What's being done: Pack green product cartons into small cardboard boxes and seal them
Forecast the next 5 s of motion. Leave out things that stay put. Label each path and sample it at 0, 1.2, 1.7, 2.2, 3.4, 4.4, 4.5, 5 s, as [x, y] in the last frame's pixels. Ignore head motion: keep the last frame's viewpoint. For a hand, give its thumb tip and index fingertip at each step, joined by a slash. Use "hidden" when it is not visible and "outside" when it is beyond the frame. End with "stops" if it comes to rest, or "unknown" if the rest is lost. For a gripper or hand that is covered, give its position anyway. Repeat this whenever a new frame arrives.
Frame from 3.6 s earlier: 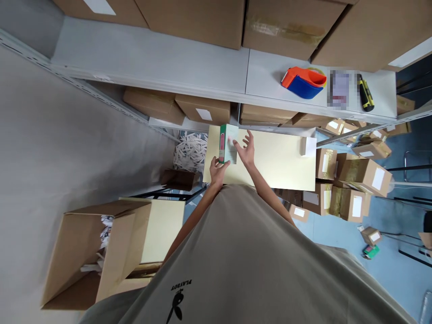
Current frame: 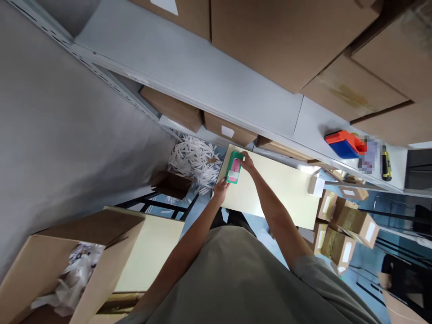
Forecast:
small brown cardboard box: hidden outside outside outside [293, 229] [290, 198] [292, 199] [295, 194]
left hand: [229, 180]/[227, 176] outside outside outside [267, 214]/[262, 200] [260, 191]/[260, 194] [262, 188]/[261, 191] [282, 210]/[273, 190]
right hand: [236, 158]/[237, 152] [167, 306]/[170, 292] outside outside [303, 227]/[300, 215] [306, 197]/[299, 195] [307, 198]/[301, 195] [295, 208]/[295, 193]

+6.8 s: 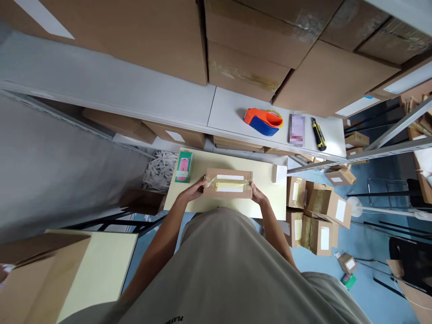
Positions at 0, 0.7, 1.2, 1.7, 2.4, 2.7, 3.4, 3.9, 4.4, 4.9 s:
small brown cardboard box: [229, 184] [229, 174] [230, 172] [230, 172] [230, 172] [230, 172] [230, 172] [230, 172] [230, 172] [234, 174]
orange and blue tape dispenser: [263, 121] [263, 121] [261, 120] [244, 167] [229, 195] [231, 193] [247, 166] [240, 166] [240, 169] [242, 171]
left hand: [209, 182]/[213, 176] [213, 167]/[206, 162] [242, 143]/[242, 129] [234, 179]/[232, 177] [223, 184]/[221, 182] [223, 181]/[220, 182] [203, 157]/[201, 161] [204, 164]/[203, 167] [212, 168]/[211, 169] [228, 171]/[227, 161]
right hand: [249, 181]/[238, 183] [246, 169]/[247, 172] [258, 127]/[264, 118] [237, 174]/[238, 168] [228, 204]/[229, 196] [230, 201]/[232, 196] [246, 171]/[256, 171] [237, 170]/[246, 171] [235, 174]/[245, 173] [235, 176]/[244, 176]

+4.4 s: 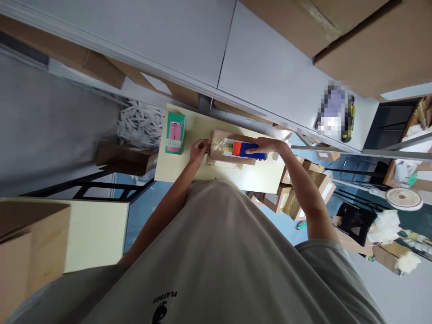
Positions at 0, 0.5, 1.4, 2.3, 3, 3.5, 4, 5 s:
small brown cardboard box: [232, 148] [237, 152] [237, 152] [230, 152] [224, 158] [229, 156] [234, 163] [195, 195]
orange and blue tape dispenser: [248, 150] [248, 151] [276, 153] [262, 166] stops
left hand: [211, 140]/[208, 140] [233, 149]/[231, 135] [236, 150]/[231, 135] [222, 150]/[214, 153] [201, 175]/[203, 169] [199, 147]/[203, 144] [220, 172]/[215, 166] [168, 208]/[162, 201]
right hand: [243, 156]/[251, 154] [241, 158]/[250, 156] [258, 153]/[260, 150] [242, 147]/[249, 149] [247, 178]/[241, 171] [262, 160]/[253, 154] [257, 170]/[255, 164] [199, 196]/[218, 188]

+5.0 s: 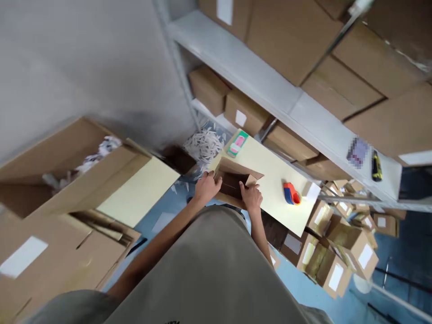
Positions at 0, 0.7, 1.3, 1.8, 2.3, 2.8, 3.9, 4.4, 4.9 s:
small brown cardboard box: [236, 183] [108, 201] [112, 197] stops
wad of shredded white paper: hidden hidden hidden [95, 152] [128, 182] [136, 188] stops
left hand: [219, 177]/[214, 173] [84, 223]/[92, 224] [95, 153]/[84, 150] [89, 149]/[89, 148] [121, 187]/[122, 184] [87, 162]/[84, 160] [83, 181]/[84, 174] unknown
right hand: [241, 182]/[254, 186] [133, 172]/[146, 178] [133, 169]/[145, 173] [134, 169]/[145, 172] [134, 168]/[146, 171] [134, 171]/[146, 172] [134, 169]/[146, 171] [133, 173]/[145, 174] [135, 173]/[146, 173]

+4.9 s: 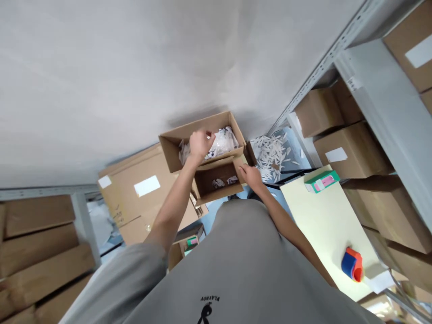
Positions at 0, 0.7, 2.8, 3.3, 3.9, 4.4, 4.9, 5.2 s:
green product carton: [322, 181] [322, 181] [363, 213] [365, 242] [337, 226] [352, 228] [353, 233] [323, 211]
small brown cardboard box: [218, 178] [249, 194] [358, 238] [351, 233] [351, 233] [352, 234] [357, 234] [326, 212]
wad of shredded white paper: [232, 179] [258, 196] [350, 241] hidden hidden hidden hidden hidden
wad of shredded white paper: [218, 183] [244, 192] [345, 229] hidden hidden hidden hidden hidden
left hand: [211, 136]/[210, 137] [224, 188]/[222, 182] [340, 223]/[343, 208] [338, 224]/[354, 224] [321, 210]/[328, 211] [335, 218]/[343, 215] [333, 206]/[329, 206] [294, 194]/[291, 194]
right hand: [239, 168]/[242, 170] [276, 198]/[274, 208] [357, 246]/[356, 239] [359, 250]/[375, 244] [334, 239]/[338, 230] [346, 245]/[347, 236] [368, 253]/[353, 252] [341, 222]/[333, 226]

